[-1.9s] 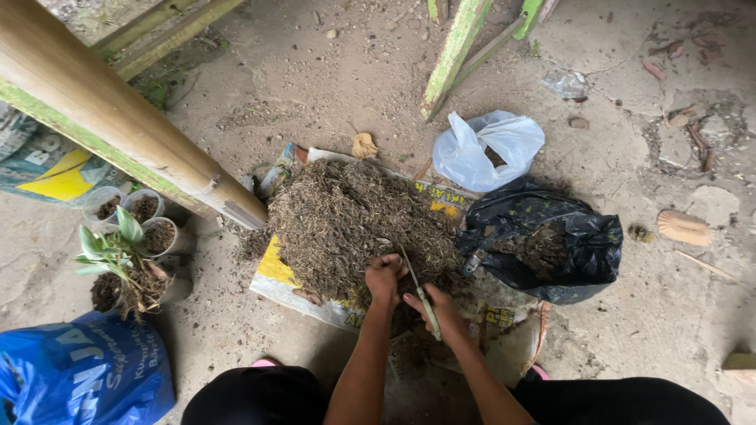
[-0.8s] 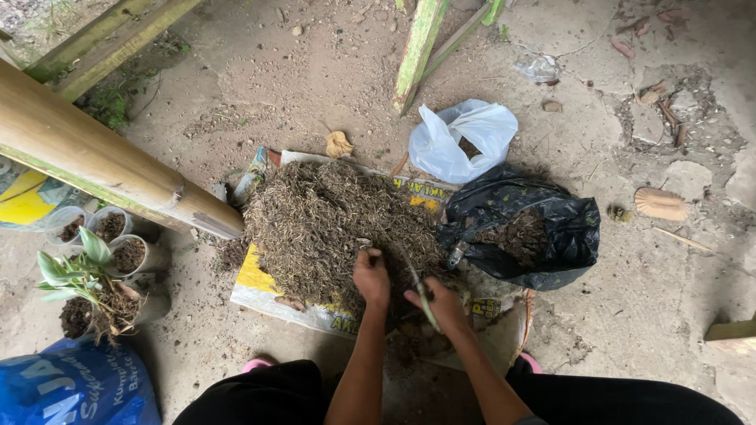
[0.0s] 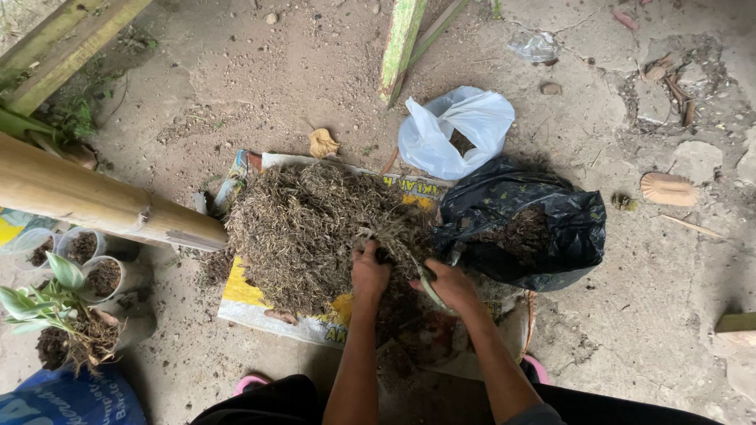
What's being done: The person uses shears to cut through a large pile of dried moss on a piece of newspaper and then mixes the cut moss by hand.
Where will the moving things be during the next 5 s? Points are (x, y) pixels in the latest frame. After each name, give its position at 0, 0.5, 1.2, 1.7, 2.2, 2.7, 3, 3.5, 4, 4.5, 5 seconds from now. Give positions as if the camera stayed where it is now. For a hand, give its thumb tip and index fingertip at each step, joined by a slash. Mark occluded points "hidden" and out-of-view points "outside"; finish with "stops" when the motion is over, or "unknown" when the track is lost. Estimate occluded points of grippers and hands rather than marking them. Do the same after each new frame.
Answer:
metal shears with pale green handles: (422, 273) (444, 254) (421, 272) (425, 254) (442, 262) (422, 290) (423, 291) (434, 288) (427, 306) (426, 279) (420, 256)
large pile of dried moss: (323, 236) (325, 233) (325, 232) (324, 239) (327, 238) (331, 236) (329, 244) (329, 249) (331, 251) (328, 251) (330, 241)
left hand: (384, 267)/(375, 245) (347, 251)/(341, 239) (387, 271)/(379, 259) (378, 249)/(364, 227) (397, 281)/(369, 287) (382, 268)/(379, 263) (387, 253)/(375, 253) (380, 263)/(364, 252) (374, 257)/(372, 250) (372, 247)/(352, 243) (376, 287)/(363, 280)
right hand: (407, 282)/(426, 265) (432, 272)/(447, 268) (423, 277)/(423, 251) (416, 265)/(430, 236) (443, 283)/(453, 265) (425, 301)/(428, 273) (416, 298)/(428, 273) (420, 298)/(443, 275) (417, 307)/(422, 301) (413, 303)/(438, 272) (429, 277)/(437, 250)

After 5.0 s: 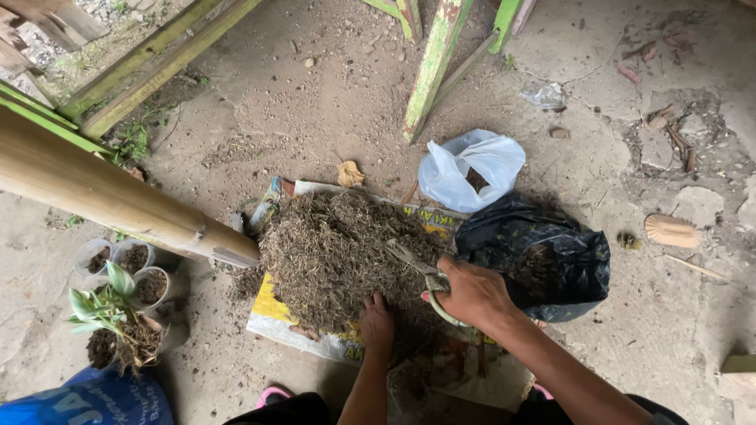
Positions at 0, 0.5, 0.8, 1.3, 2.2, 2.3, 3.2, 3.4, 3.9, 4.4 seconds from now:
metal shears with pale green handles: (431, 277) (434, 269) (434, 278) (431, 287) (420, 287) (419, 286) (415, 299) stops
handful of dried moss: hidden hidden (384, 285) (387, 265) (389, 264) (390, 263) (391, 278) stops
left hand: (389, 305)/(377, 298) (379, 292)/(377, 290) (395, 272)/(395, 279) (388, 248)/(391, 239) (393, 257)/(395, 250) (394, 260)/(397, 254) (393, 267)/(392, 258) (393, 269)/(392, 259) (387, 271)/(387, 263) (391, 271)/(391, 265)
right hand: (439, 297)/(447, 272) (424, 289)/(448, 269) (420, 283)/(438, 267) (419, 295)/(424, 292) (407, 304)/(421, 285) (415, 305)/(422, 294) (398, 315)/(426, 315) (407, 318)/(422, 311) (397, 316)/(420, 320) (403, 320)/(419, 320)

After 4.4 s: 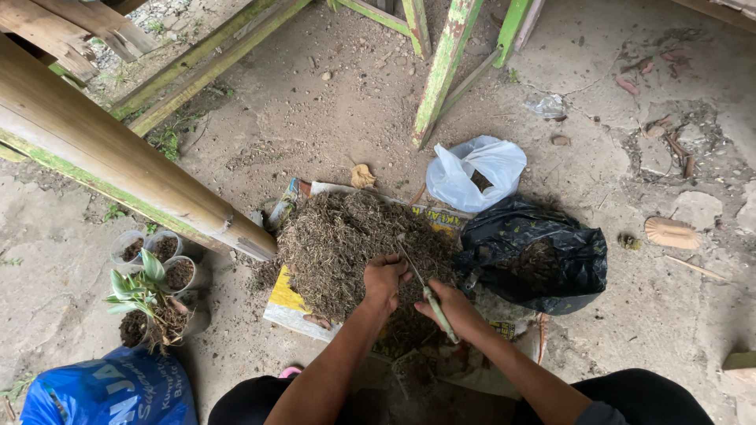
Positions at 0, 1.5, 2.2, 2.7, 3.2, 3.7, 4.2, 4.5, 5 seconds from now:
right hand: (414, 304)/(429, 306) (403, 314)/(427, 313) (406, 307)/(420, 306) (411, 309)/(427, 314) (408, 309)/(422, 309) (411, 310)/(425, 314) (403, 316)/(420, 317) (411, 309)/(424, 310) (403, 316)/(420, 313)

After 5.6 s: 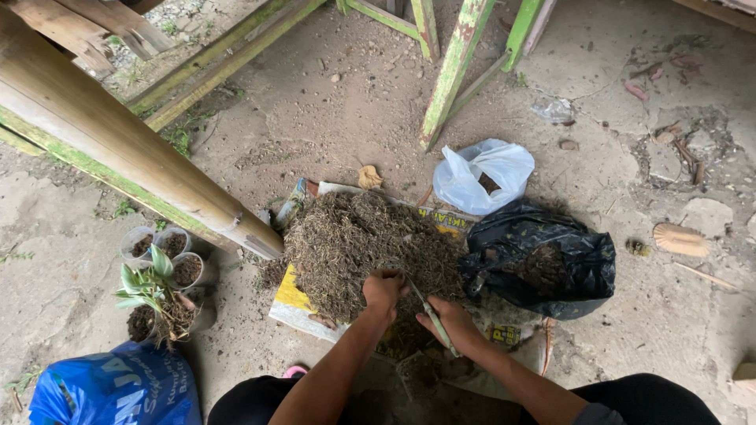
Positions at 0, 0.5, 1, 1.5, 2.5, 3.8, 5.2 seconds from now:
metal shears with pale green handles: (428, 309) (432, 298) (412, 307) (412, 329) (413, 326) (416, 323) (406, 331)
handful of dried moss: (397, 277) (389, 279) (379, 273) (378, 299) (383, 295) (384, 300) (384, 307)
left hand: (400, 276)/(398, 272) (394, 275)/(390, 266) (383, 267)/(384, 258) (380, 293)/(382, 285) (384, 288)/(385, 281) (383, 292)/(386, 283) (385, 301)/(388, 292)
right hand: (416, 316)/(430, 322) (415, 316)/(437, 306) (397, 316)/(416, 316) (400, 340)/(421, 338) (401, 331)/(420, 329) (396, 334)/(420, 332) (388, 346)/(414, 338)

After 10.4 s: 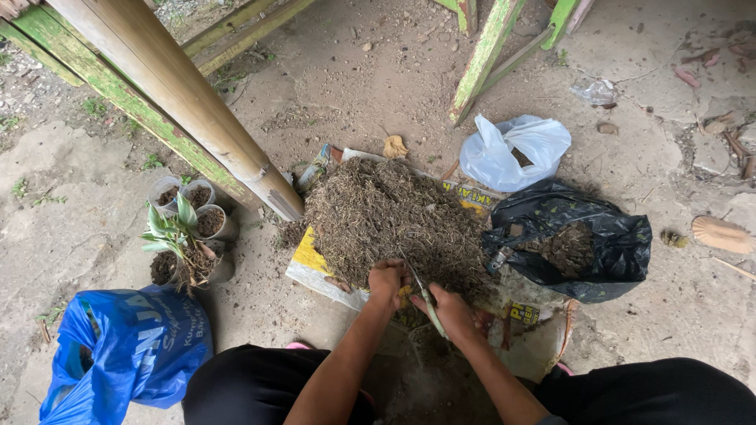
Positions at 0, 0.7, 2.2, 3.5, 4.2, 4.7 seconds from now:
metal shears with pale green handles: (425, 295) (427, 292) (504, 265) (486, 277) stops
large pile of dried moss: (391, 227) (391, 227) (391, 227) (394, 221) (384, 220) (381, 212)
left hand: (403, 265)/(404, 261) (401, 264)/(392, 259) (462, 326)/(471, 319) (410, 301)/(396, 274) (436, 247)/(439, 252) (433, 214)/(418, 216)
right hand: (412, 298)/(433, 305) (413, 300)/(432, 306) (498, 262)/(512, 268) (471, 209)/(477, 204) (448, 243)/(472, 228) (438, 223)/(451, 205)

